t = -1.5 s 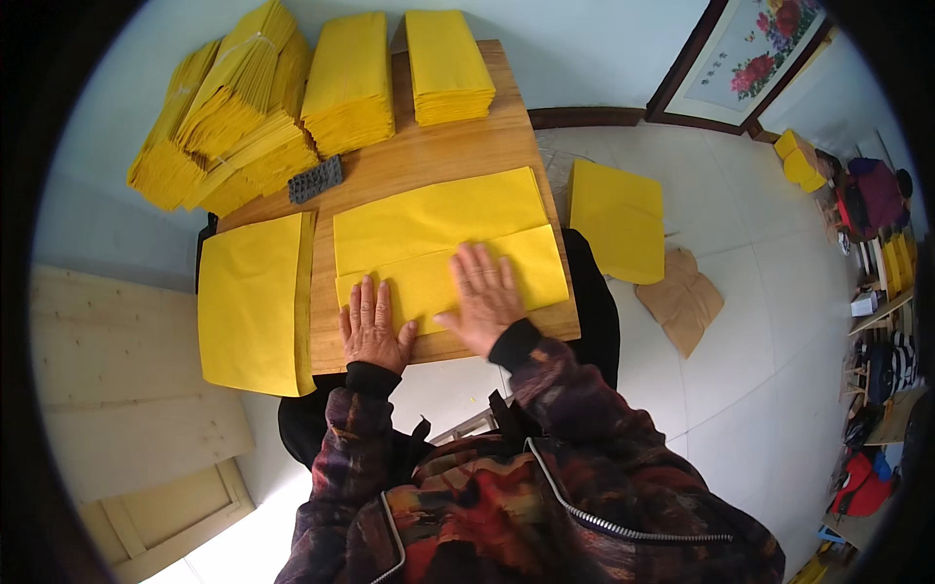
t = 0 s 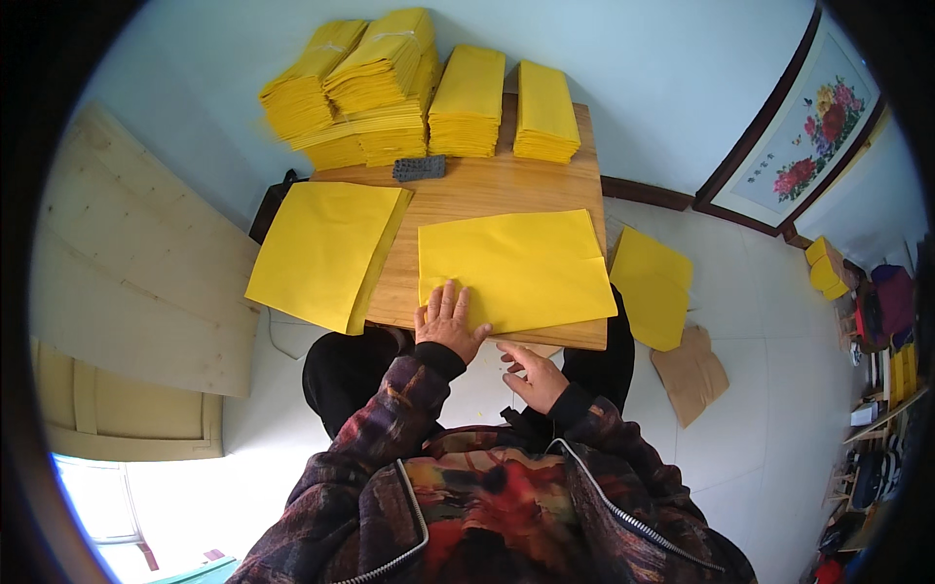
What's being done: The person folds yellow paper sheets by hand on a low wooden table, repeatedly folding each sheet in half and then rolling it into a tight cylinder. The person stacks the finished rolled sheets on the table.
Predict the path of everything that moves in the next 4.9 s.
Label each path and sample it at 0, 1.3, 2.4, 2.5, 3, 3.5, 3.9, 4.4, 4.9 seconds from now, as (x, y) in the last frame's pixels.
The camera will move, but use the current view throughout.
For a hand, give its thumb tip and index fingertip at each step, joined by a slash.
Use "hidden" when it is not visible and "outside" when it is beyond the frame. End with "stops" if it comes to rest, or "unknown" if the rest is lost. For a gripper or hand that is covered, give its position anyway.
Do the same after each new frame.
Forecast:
folded bunch of yellow paper sheets: (513, 270) (513, 270) (513, 270) (513, 270) (506, 288) (509, 293) (508, 287) (509, 273) (510, 271)
left hand: (483, 327)/(461, 288) (474, 347)/(476, 296) (457, 261)/(443, 226) (464, 285)/(455, 246) (451, 362)/(460, 309) (408, 337)/(426, 317) (408, 329)/(419, 317) (414, 292)/(414, 281) (415, 282)/(401, 290)
right hand: (506, 379)/(501, 346) (572, 270)/(572, 261) (604, 275)/(626, 268) (603, 293)/(620, 273) (591, 343)/(606, 315) (593, 365)/(589, 315) (591, 352)/(591, 315) (599, 304)/(605, 304) (592, 300)/(603, 309)

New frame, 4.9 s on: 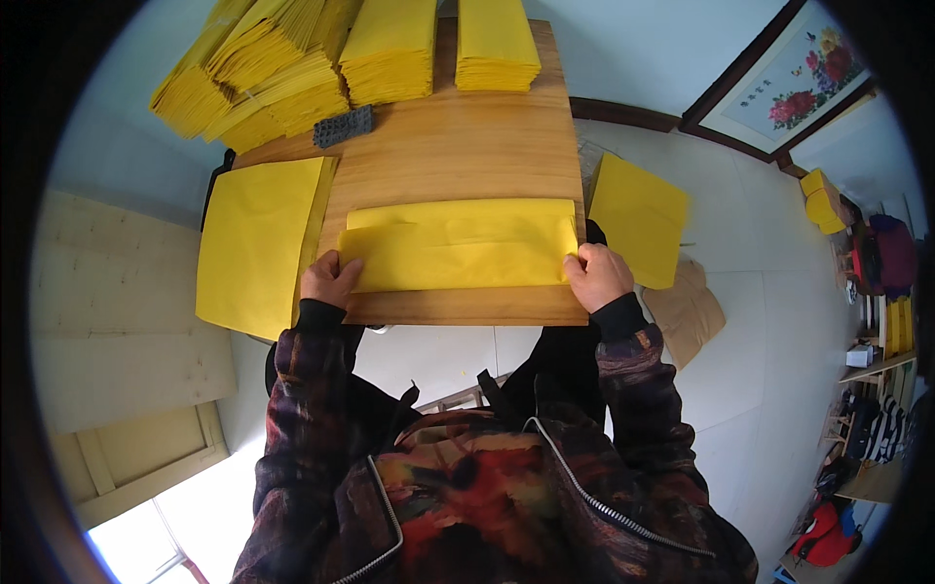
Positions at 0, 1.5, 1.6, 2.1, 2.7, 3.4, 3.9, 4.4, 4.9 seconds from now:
left hand: (359, 262)/(346, 272) (366, 258)/(349, 265) (367, 258)/(349, 266) (367, 257)/(348, 266) (365, 256)/(344, 246) (363, 256)/(353, 252) (360, 258)/(357, 250) (442, 259)/(421, 218) (409, 262)/(399, 225)
right hand: (569, 258)/(584, 267) (576, 253)/(590, 264) (576, 254)/(590, 264) (573, 254)/(587, 264) (572, 253)/(585, 245) (440, 275)/(459, 223) (511, 258)/(539, 209) (517, 256)/(542, 209) (384, 263)/(406, 215)

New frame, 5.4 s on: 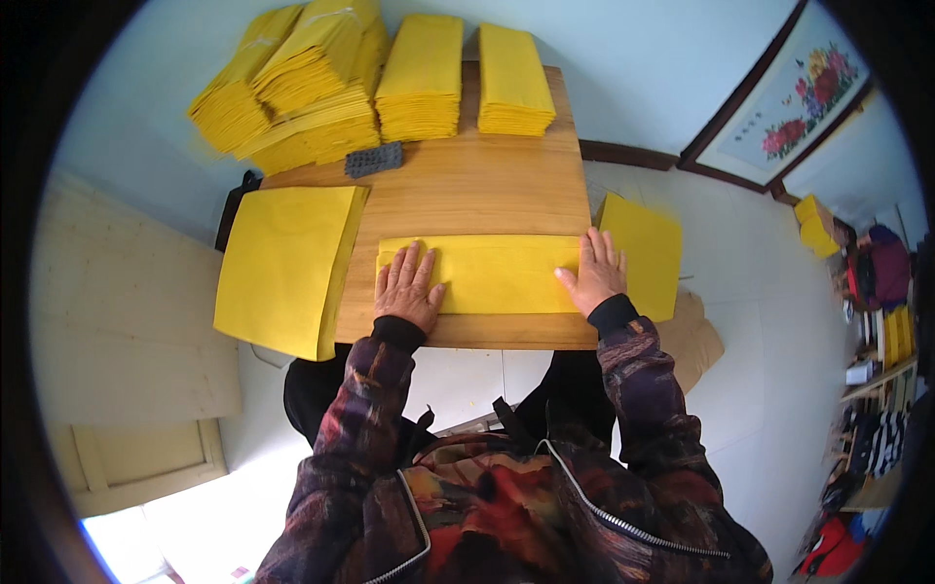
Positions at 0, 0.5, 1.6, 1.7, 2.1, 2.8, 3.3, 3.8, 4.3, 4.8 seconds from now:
folded bunch of yellow paper sheets: (489, 274) (475, 280) (460, 303) (458, 306) (418, 208) (453, 188) (462, 253) (468, 272) stops
left hand: (439, 287)/(428, 251) (441, 347)/(440, 337) (456, 339)/(465, 339) (453, 341)/(461, 339) (416, 277)/(421, 266) (449, 254)/(451, 240) (464, 276)/(468, 269) (495, 336)/(498, 327) (411, 300)/(398, 264) (415, 306)/(398, 270)
right hand: (553, 269)/(580, 231) (521, 281)/(534, 254) (478, 293)/(489, 278) (468, 298)/(476, 284) (475, 259)/(475, 238) (490, 248)/(487, 228) (492, 273)/(490, 253) (504, 260)/(498, 234) (516, 329)/(525, 298) (527, 299)/(547, 259)

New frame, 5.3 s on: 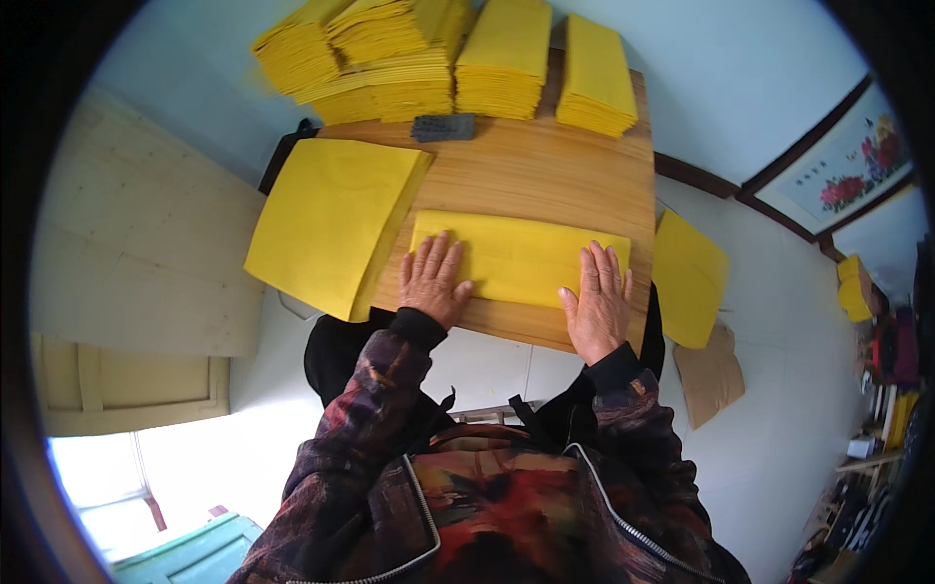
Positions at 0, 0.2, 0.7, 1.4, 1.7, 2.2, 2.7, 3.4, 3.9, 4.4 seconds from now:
folded bunch of yellow paper sheets: (520, 260) (519, 261) (518, 262) (522, 258) (522, 260) (520, 260) (527, 257) (522, 259) (518, 257) (538, 290)
left hand: (466, 285)/(455, 243) (468, 285)/(458, 243) (466, 284)/(459, 243) (488, 265)/(475, 225) (458, 258)/(448, 220) (452, 259)/(445, 220) (454, 258)/(445, 219) (547, 276)/(547, 237) (452, 249)/(443, 213) (471, 283)/(465, 254)
right hand: (564, 293)/(587, 253) (555, 281)/(573, 243) (554, 278)/(575, 243) (561, 271)/(580, 237) (521, 268)/(542, 231) (545, 263)/(583, 227) (460, 262)/(481, 224) (569, 267)/(600, 232) (565, 266)/(597, 230) (654, 265)/(670, 249)

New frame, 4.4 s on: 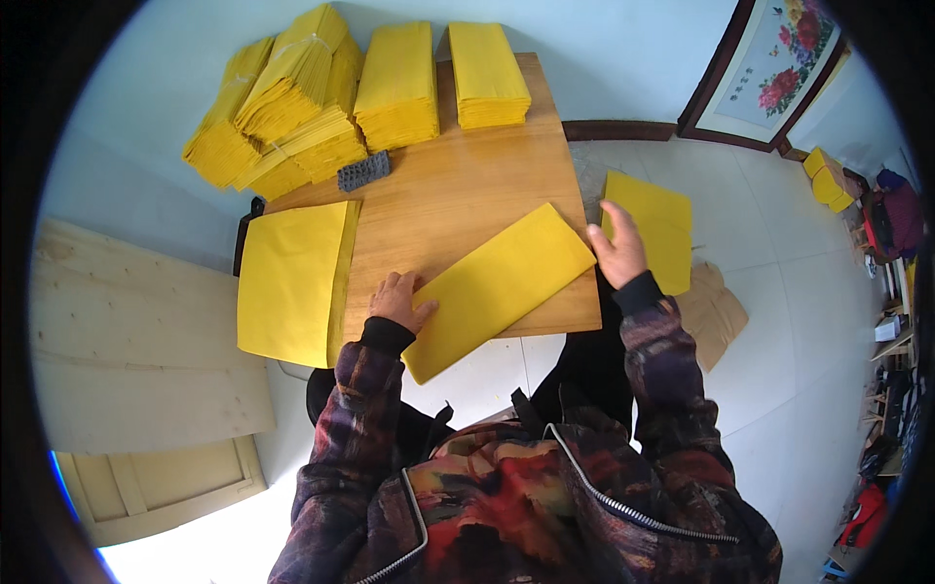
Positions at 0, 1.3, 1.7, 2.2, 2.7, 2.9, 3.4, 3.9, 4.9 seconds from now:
folded bunch of yellow paper sheets: (494, 289) (494, 304) (488, 306) (459, 273) (463, 239) stops
left hand: (430, 302)/(418, 278) (421, 366)/(431, 348) (440, 376)/(435, 351) (377, 235)/(365, 216) (423, 288)/(406, 270) (439, 289)/(424, 270) (438, 284)/(421, 258) (457, 272)/(439, 241) (503, 311)/(482, 266)
right hand: (592, 228)/(603, 208) (533, 356)/(534, 358) (547, 248)/(536, 222) (552, 298)/(560, 277) (531, 297)/(538, 283) (519, 297)/(526, 283) (516, 290)/(523, 275) (505, 253)/(495, 233) (439, 253)/(425, 228)

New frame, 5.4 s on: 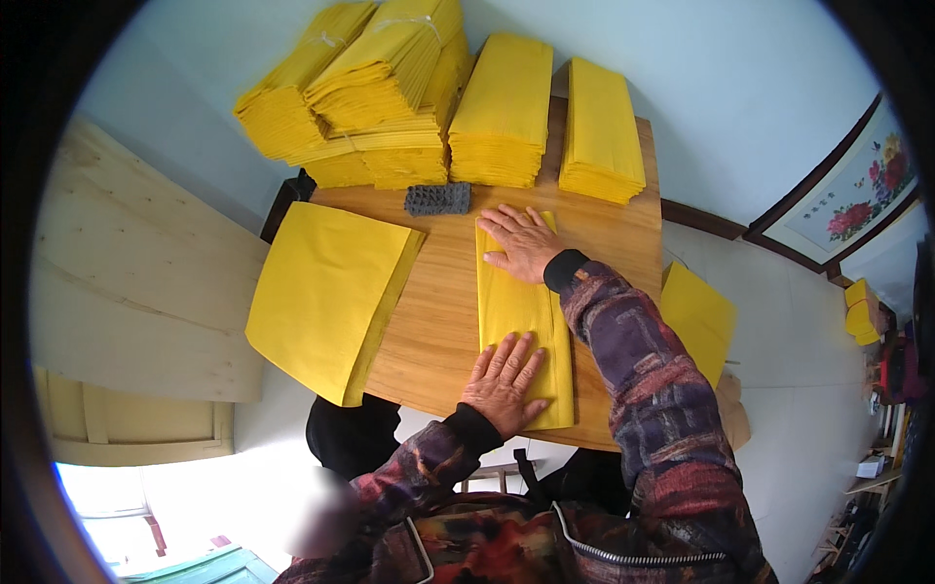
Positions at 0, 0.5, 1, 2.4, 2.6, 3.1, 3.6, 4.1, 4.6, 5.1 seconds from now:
folded bunch of yellow paper sheets: (522, 314) (524, 321) (521, 361) (629, 147) (623, 117) (603, 116) (603, 116) (601, 119) stops
right hand: (488, 258)/(484, 220) (580, 407)/(586, 393) (541, 447)/(530, 439) (649, 211)/(651, 209) (644, 167)/(644, 164) (627, 155)/(625, 150) (623, 158)/(622, 153) (621, 159)/(627, 146) (627, 160)/(633, 157) (622, 165)/(630, 160)

